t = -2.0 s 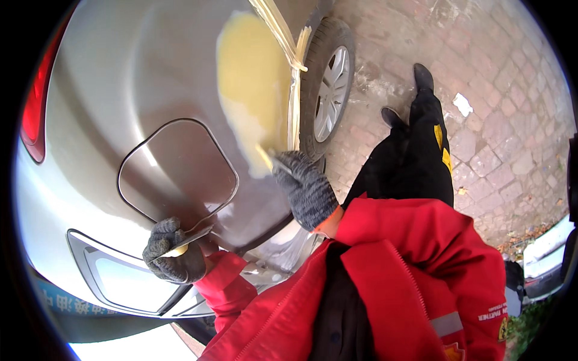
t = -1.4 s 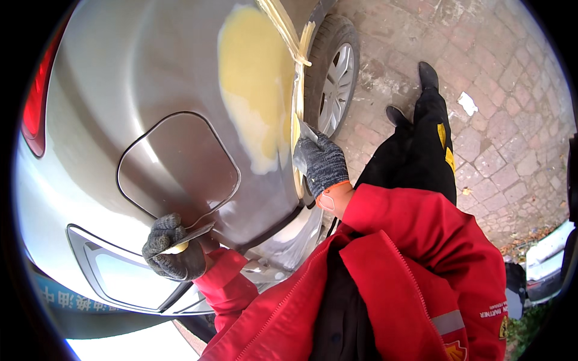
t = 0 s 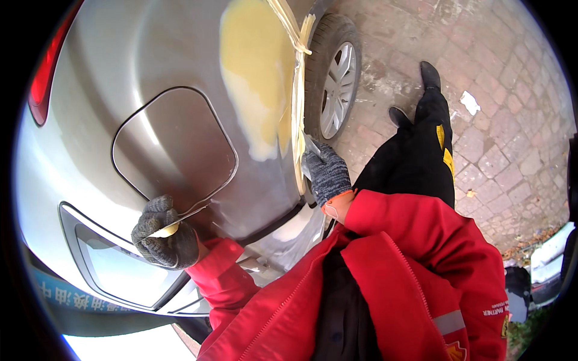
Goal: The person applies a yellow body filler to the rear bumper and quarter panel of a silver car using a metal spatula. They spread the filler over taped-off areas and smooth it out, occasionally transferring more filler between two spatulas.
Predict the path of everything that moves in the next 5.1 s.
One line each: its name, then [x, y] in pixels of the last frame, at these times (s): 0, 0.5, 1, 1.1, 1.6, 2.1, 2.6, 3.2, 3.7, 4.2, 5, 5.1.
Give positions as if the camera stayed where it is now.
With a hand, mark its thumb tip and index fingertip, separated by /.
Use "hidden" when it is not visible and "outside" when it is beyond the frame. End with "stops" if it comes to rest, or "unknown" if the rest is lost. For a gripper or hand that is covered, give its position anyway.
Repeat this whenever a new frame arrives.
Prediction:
wide metal filler spreader: [308, 153] [280, 150] [306, 150] [304, 146] [294, 139] [307, 160] [302, 153] [289, 167] [303, 149] [281, 163] [305, 128] [305, 127]
left hand: [159, 231]/[155, 218] [156, 240]/[155, 219] [153, 240]/[149, 218] [158, 242]/[152, 221] [159, 244]/[157, 224] [162, 241]/[157, 223] [158, 243]/[157, 225] [159, 242]/[155, 226] [158, 243]/[157, 225] [157, 244]/[157, 226] [163, 236]/[161, 224] [163, 235]/[161, 224]
right hand: [307, 155]/[306, 144] [280, 168]/[283, 151] [306, 151]/[303, 141] [303, 145]/[300, 137] [291, 150]/[291, 138] [302, 165]/[300, 155] [300, 154]/[296, 147] [295, 180]/[294, 164] [301, 149]/[295, 142] [290, 177]/[287, 161] [307, 127]/[297, 119] [307, 126]/[297, 118]

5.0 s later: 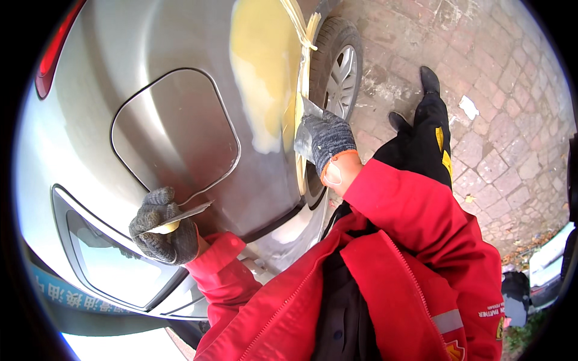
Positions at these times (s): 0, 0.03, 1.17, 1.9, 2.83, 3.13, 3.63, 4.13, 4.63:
wide metal filler spreader: [308, 125] [308, 124] [311, 110] [306, 102] [311, 104] [311, 104] [311, 98] [295, 80] [283, 111]
left hand: [157, 228]/[156, 215] [158, 226]/[156, 214] [153, 222]/[151, 212] [163, 213]/[157, 212] [143, 228]/[154, 212] [144, 227]/[155, 213] [148, 225]/[156, 215] [148, 224]/[156, 212] [141, 226]/[153, 205]
right hand: [310, 123]/[300, 115] [311, 123]/[301, 115] [312, 103]/[301, 99] [299, 99]/[293, 99] [310, 112]/[310, 109] [304, 107]/[300, 111] [304, 103]/[300, 106] [284, 81]/[284, 78] [288, 124]/[285, 112]

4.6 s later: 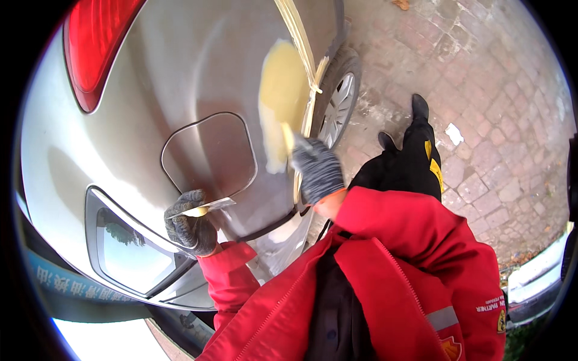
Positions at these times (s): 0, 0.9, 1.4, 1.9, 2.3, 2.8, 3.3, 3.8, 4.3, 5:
wide metal filler spreader: [291, 140] [313, 144] [304, 147] [310, 163] [307, 211] [331, 160] [341, 148] [369, 127] [402, 113] [510, 84]
narrow metal putty knife: [204, 208] [204, 209] [206, 211] [226, 209] [284, 211] [290, 214] [284, 217] [279, 214] [274, 214] [432, 192]
left hand: [179, 219]/[188, 204] [177, 221]/[190, 206] [182, 221]/[191, 207] [202, 211]/[213, 200] [260, 204]/[271, 202] [258, 189]/[276, 194] [258, 191]/[271, 198] [252, 203]/[265, 201] [241, 209]/[256, 203] [368, 188]/[366, 167]
right hand: [294, 151]/[292, 140] [315, 137]/[308, 133] [303, 141]/[297, 138] [313, 175]/[306, 163] [327, 221]/[311, 205] [333, 160]/[331, 153] [343, 143]/[339, 139] [372, 127]/[368, 118] [404, 115]/[398, 107] [514, 84]/[508, 73]

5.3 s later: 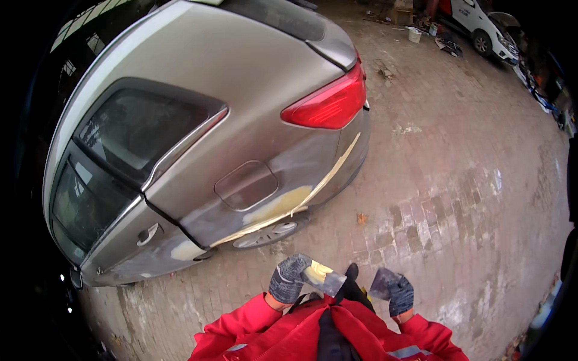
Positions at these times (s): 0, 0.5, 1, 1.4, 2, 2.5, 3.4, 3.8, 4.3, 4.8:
wide metal filler spreader: [383, 283] [366, 317] [318, 285] [318, 238] [334, 189] [331, 178] [337, 180] [335, 176] [324, 194] [314, 203]
narrow metal putty knife: [322, 277] [290, 298] [267, 292] [279, 271] [292, 223] [282, 217] stops
left hand: [303, 274]/[309, 265] [271, 298]/[277, 289] [251, 289]/[258, 288] [264, 268]/[269, 268] [279, 221]/[282, 220] [270, 216]/[273, 214] stops
right hand: [389, 282]/[386, 278] [371, 314]/[370, 309] [321, 284]/[320, 279] [323, 237]/[321, 231] [341, 189]/[343, 183] [331, 180]/[330, 175] [334, 180]/[331, 177] [332, 176]/[331, 173] [325, 190]/[322, 190] [319, 198]/[315, 201]

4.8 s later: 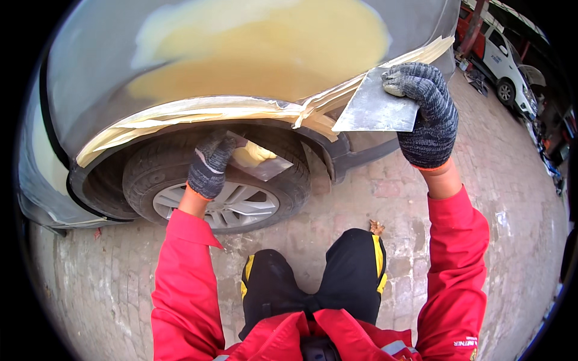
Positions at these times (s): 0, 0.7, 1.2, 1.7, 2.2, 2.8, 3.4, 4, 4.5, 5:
wide metal filler spreader: [379, 104] [339, 123] [338, 206] [296, 196] [162, 90] [179, 91] [234, 97] [282, 103] [321, 113] [300, 271]
narrow metal putty knife: [258, 158] [262, 153] [278, 216] [230, 229] [252, 260] [257, 262] [268, 265] [273, 264] [281, 264] [264, 262]
left hand: [231, 148]/[242, 143] [234, 140]/[242, 139] [242, 209]/[253, 202] [205, 233]/[207, 221] [221, 252]/[231, 247] [227, 254]/[239, 250] [235, 254]/[247, 251] [242, 255]/[252, 252] [248, 253]/[259, 251] [224, 249]/[236, 239]
right hand: [393, 98]/[393, 86] [361, 120]/[356, 108] [329, 215]/[323, 205] [323, 205]/[311, 185] [193, 71]/[173, 58] [214, 79]/[195, 67] [280, 95]/[255, 80] [331, 114]/[311, 99] [365, 133]/[352, 117] [313, 285]/[298, 272]

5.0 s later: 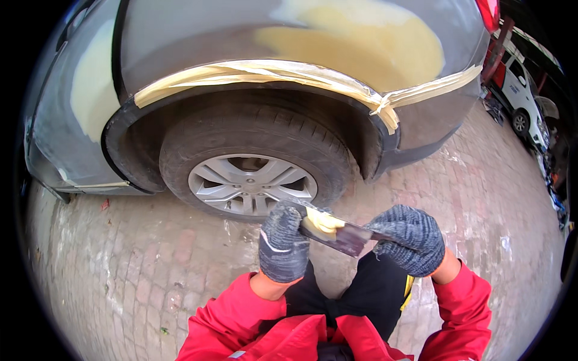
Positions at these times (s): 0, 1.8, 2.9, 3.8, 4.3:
wide metal filler spreader: [372, 234] [365, 78] [356, 234] [380, 206] [393, 220]
narrow metal putty knife: [332, 230] [321, 239] [319, 235] [371, 208] [360, 235]
left hand: [295, 214]/[305, 207] [289, 227]/[299, 226] [282, 219]/[288, 214] [353, 223]/[354, 207] [333, 226]/[341, 217]
right hand: [380, 249]/[374, 232] [382, 90]/[372, 77] [373, 244]/[368, 227] [385, 215]/[380, 209] [392, 236]/[394, 225]

